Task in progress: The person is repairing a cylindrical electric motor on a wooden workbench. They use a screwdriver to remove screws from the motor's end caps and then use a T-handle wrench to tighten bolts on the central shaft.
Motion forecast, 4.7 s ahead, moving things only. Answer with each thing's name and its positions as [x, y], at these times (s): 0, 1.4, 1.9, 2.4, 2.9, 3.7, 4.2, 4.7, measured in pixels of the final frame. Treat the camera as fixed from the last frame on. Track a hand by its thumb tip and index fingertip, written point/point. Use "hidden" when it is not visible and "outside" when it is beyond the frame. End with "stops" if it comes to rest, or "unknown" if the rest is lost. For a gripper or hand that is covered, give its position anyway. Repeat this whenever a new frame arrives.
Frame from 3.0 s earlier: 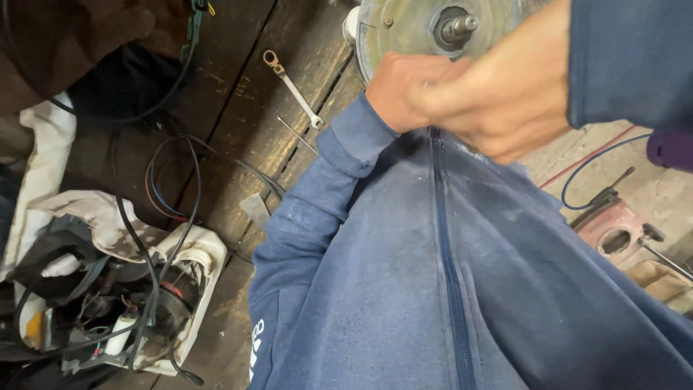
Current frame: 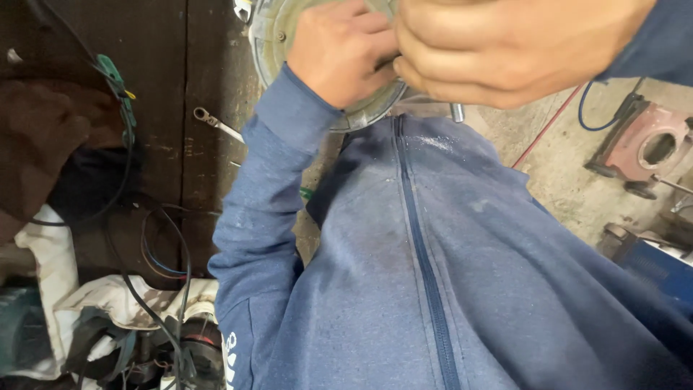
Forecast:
metal T-handle socket wrench: [457, 109] hidden [412, 45] [418, 68] [407, 47] [416, 56] [406, 54] [477, 63]
left hand: [401, 58]/[384, 53] [391, 53]/[382, 62] [394, 51]/[378, 60] [388, 51]/[376, 65] [367, 47]/[388, 36] [394, 52]/[378, 59] [389, 56]/[386, 46] [359, 35]/[355, 51]
right hand: [501, 40]/[474, 16] [467, 90]/[441, 51] [437, 140]/[415, 63] [435, 123]/[423, 49] [449, 68]/[393, 52] [427, 113]/[414, 42] [382, 80]/[470, 48] [511, 69]/[505, 71]

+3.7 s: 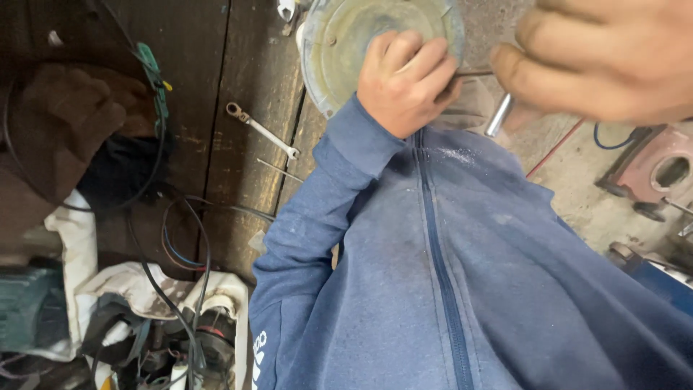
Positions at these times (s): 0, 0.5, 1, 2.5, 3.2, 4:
metal T-handle socket wrench: [485, 73] [469, 68] [539, 81] [393, 133] [373, 112] [385, 125]
left hand: [456, 65]/[439, 71] [449, 68]/[448, 58] [429, 47]/[418, 62] [377, 131]/[381, 116] [373, 124]/[380, 112] [376, 122]/[383, 112]
right hand: [499, 131]/[492, 60] [443, 92]/[537, 67] [575, 91]/[566, 91] [389, 177]/[383, 135] [426, 168]/[348, 155] [375, 162]/[375, 123]

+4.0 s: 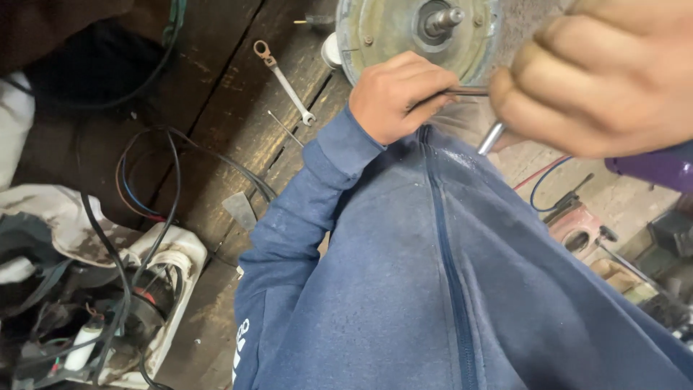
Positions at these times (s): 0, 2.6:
left hand: [449, 94]/[455, 87] [398, 15]/[396, 14]

